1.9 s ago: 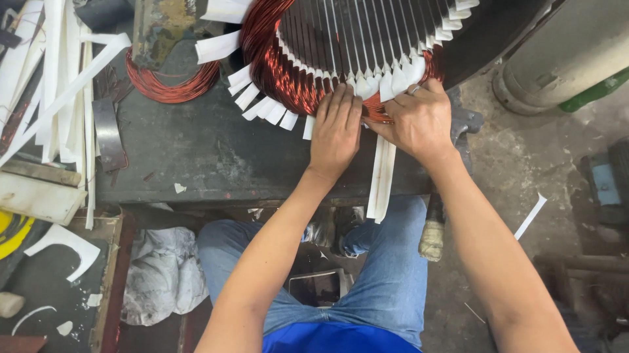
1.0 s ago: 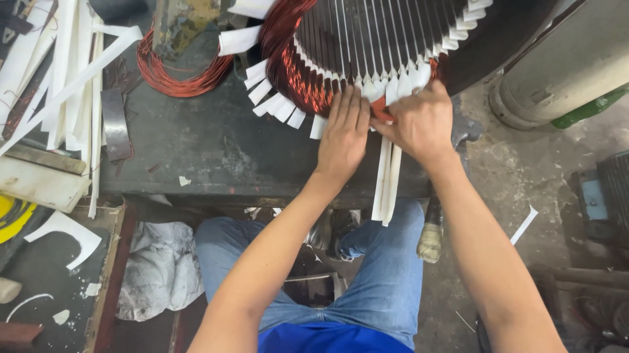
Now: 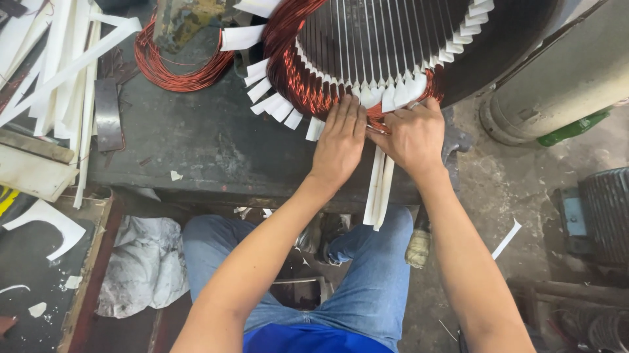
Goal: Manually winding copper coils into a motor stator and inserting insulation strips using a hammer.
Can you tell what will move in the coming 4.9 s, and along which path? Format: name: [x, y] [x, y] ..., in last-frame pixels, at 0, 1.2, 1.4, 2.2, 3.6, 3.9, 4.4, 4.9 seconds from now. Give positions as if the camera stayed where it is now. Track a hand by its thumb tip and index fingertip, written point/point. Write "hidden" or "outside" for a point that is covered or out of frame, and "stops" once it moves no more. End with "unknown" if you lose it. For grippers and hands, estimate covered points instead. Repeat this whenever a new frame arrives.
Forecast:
black rubber mallet with taped handle: [429, 199] [429, 199] [429, 199] [429, 199] [480, 217] [439, 173] [401, 149] [441, 129]
left hand: [363, 127]/[363, 108] [394, 131]/[377, 120] [386, 130]/[372, 123] [374, 118]/[374, 116] [401, 116]/[413, 93] [397, 121]/[400, 114] [403, 123]/[408, 114] [401, 121]/[411, 99]
right hand: [363, 132]/[391, 127] [402, 124]/[417, 111] [395, 124]/[415, 108] [392, 112]/[411, 106] [478, 187]/[481, 183] [430, 168]/[437, 135] [411, 181]/[388, 153] [444, 143]/[438, 104]

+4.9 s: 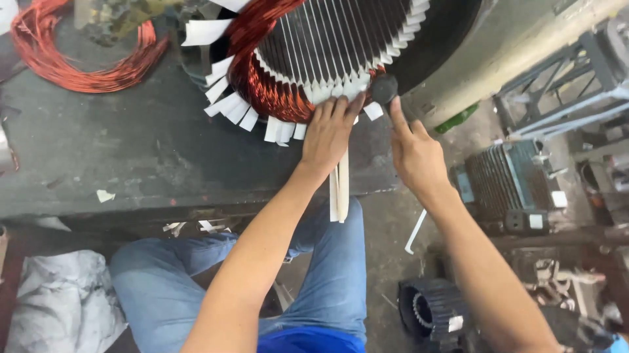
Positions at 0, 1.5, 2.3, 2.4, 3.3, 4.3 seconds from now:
black rubber mallet with taped handle: [395, 123] [360, 141] [378, 130] [400, 124] [381, 121] [411, 170]
left hand: [352, 118]/[360, 97] [349, 153]/[353, 115] [332, 143]/[332, 109] [328, 143]/[328, 108] [340, 141]/[351, 110] [321, 136]/[324, 113]
right hand: [396, 135]/[391, 100] [356, 130]/[373, 86] [374, 139]/[366, 104] [392, 134]/[398, 89] [382, 141]/[375, 103] [400, 163]/[418, 132]

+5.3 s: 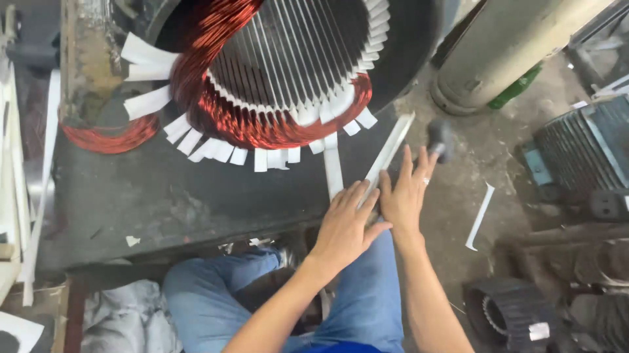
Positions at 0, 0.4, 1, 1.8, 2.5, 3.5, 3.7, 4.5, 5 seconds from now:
black rubber mallet with taped handle: [421, 176] [410, 180] [419, 192] [311, 235] [253, 222] stops
long white folded insulation strip: [333, 172] [333, 172] [310, 183] [193, 287] [303, 242] [333, 188] [340, 160] [371, 127] [381, 138]
long white folded insulation strip: [386, 159] [385, 182] [363, 168] [218, 264] [338, 217] [356, 178] [402, 160] [428, 129] [419, 120]
left hand: [389, 225]/[377, 190] [384, 230]/[370, 202] [320, 213]/[315, 201] [222, 340]/[215, 312] [314, 281]/[319, 267] [356, 217]/[355, 214] [349, 187]/[353, 177] [374, 129]/[377, 132] [388, 133]/[377, 126]
right hand: [382, 172]/[407, 147] [407, 183]/[432, 150] [411, 204]/[449, 184] [302, 279]/[305, 233] [331, 295]/[328, 277] [374, 253]/[368, 246] [424, 237]/[439, 203] [464, 200]/[466, 177] [459, 181]/[456, 158]

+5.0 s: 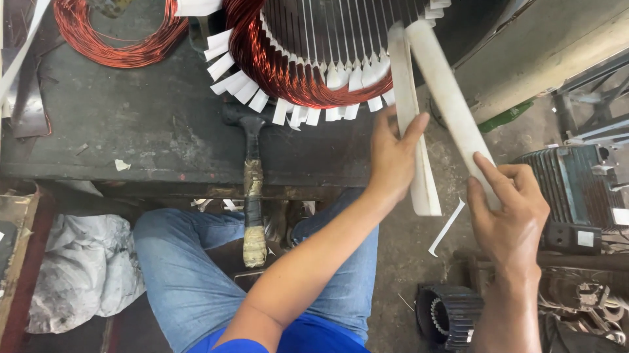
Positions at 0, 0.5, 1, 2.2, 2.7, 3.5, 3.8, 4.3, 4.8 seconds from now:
long white folded insulation strip: [411, 120] [406, 78] [392, 29] [398, 19] [393, 6] stops
long white folded insulation strip: [452, 110] [429, 68] [409, 18] [411, 16] [410, 3] stops
left hand: [424, 115]/[408, 108] [404, 63]/[394, 46] [398, 19]/[391, 13] [419, 44]/outside [347, 149]/[346, 93] [340, 104]/[342, 85] [334, 124]/[340, 87] [329, 114]/[346, 87] [325, 118]/[346, 86]
right hand: [474, 177]/[480, 154] [442, 136]/[442, 109] [397, 48]/[402, 34] [388, 127]/[397, 120] [393, 133]/[398, 124] [398, 133]/[400, 128] [384, 120]/[384, 116] [364, 116]/[367, 89] [368, 114]/[367, 90]

